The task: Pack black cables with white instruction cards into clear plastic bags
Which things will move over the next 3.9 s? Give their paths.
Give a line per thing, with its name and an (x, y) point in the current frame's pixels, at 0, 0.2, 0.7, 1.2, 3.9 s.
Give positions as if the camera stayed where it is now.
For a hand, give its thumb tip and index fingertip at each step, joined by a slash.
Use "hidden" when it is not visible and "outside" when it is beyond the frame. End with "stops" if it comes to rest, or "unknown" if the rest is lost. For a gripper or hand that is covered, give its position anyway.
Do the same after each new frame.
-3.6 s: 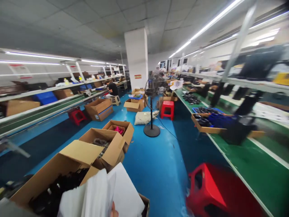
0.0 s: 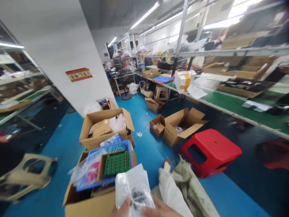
large bundle of clear plastic bags: (134, 193) (159, 149) (187, 101) (210, 95) (221, 85)

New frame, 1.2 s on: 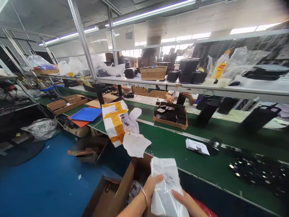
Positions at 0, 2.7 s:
large bundle of clear plastic bags: (166, 188) (162, 132)
left hand: (164, 176)/(165, 174) (191, 177)/(187, 158)
right hand: (174, 190)/(165, 187) outside

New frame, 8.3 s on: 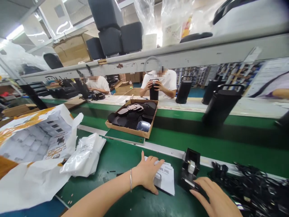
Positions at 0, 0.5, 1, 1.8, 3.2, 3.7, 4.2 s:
large bundle of clear plastic bags: (85, 156) (85, 156) (85, 156) (90, 156) (91, 158) (90, 162) (90, 158)
thin stack of clear plastic bags: hidden hidden hidden hidden hidden (96, 138) (98, 164)
stack of white instruction cards: (162, 175) (170, 176) hidden hidden hidden hidden hidden
left hand: (160, 195)/(166, 160) (162, 198)/(169, 162) (89, 154)/(77, 146) (92, 160)/(82, 150) (95, 163)/(85, 147) (93, 165)/(86, 150) (91, 161)/(104, 143)

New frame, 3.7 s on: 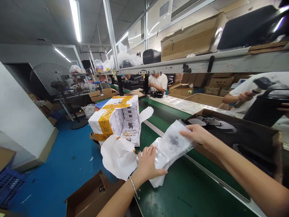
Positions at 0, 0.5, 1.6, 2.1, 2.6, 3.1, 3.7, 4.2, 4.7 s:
thin stack of clear plastic bags: (174, 143) outside hidden hidden hidden hidden hidden hidden hidden
left hand: (166, 173)/(156, 148) (230, 209)/(212, 169) outside unknown
right hand: (179, 129)/(183, 133) (230, 193)/(233, 192) unknown

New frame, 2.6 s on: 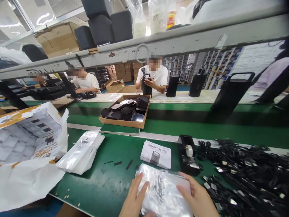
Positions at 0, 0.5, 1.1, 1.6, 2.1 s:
thin stack of clear plastic bags: (163, 193) (167, 192) (168, 204) (161, 199) (161, 199)
left hand: (152, 211)/(149, 182) (147, 190)/(143, 174) (145, 199)/(144, 178) outside/(168, 207) (166, 205)/(165, 203)
right hand: (179, 183)/(177, 172) (188, 187)/(185, 184) (186, 202)/(182, 198) (179, 203)/(187, 214) (176, 181)/(173, 188)

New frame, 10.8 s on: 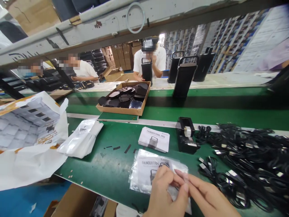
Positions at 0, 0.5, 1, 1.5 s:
single clear plastic bag: (160, 175) (169, 172) (173, 174) (169, 164)
left hand: (182, 185)/(184, 189) (157, 157)/(155, 134) (169, 155)/(174, 162) (160, 143)/(160, 147)

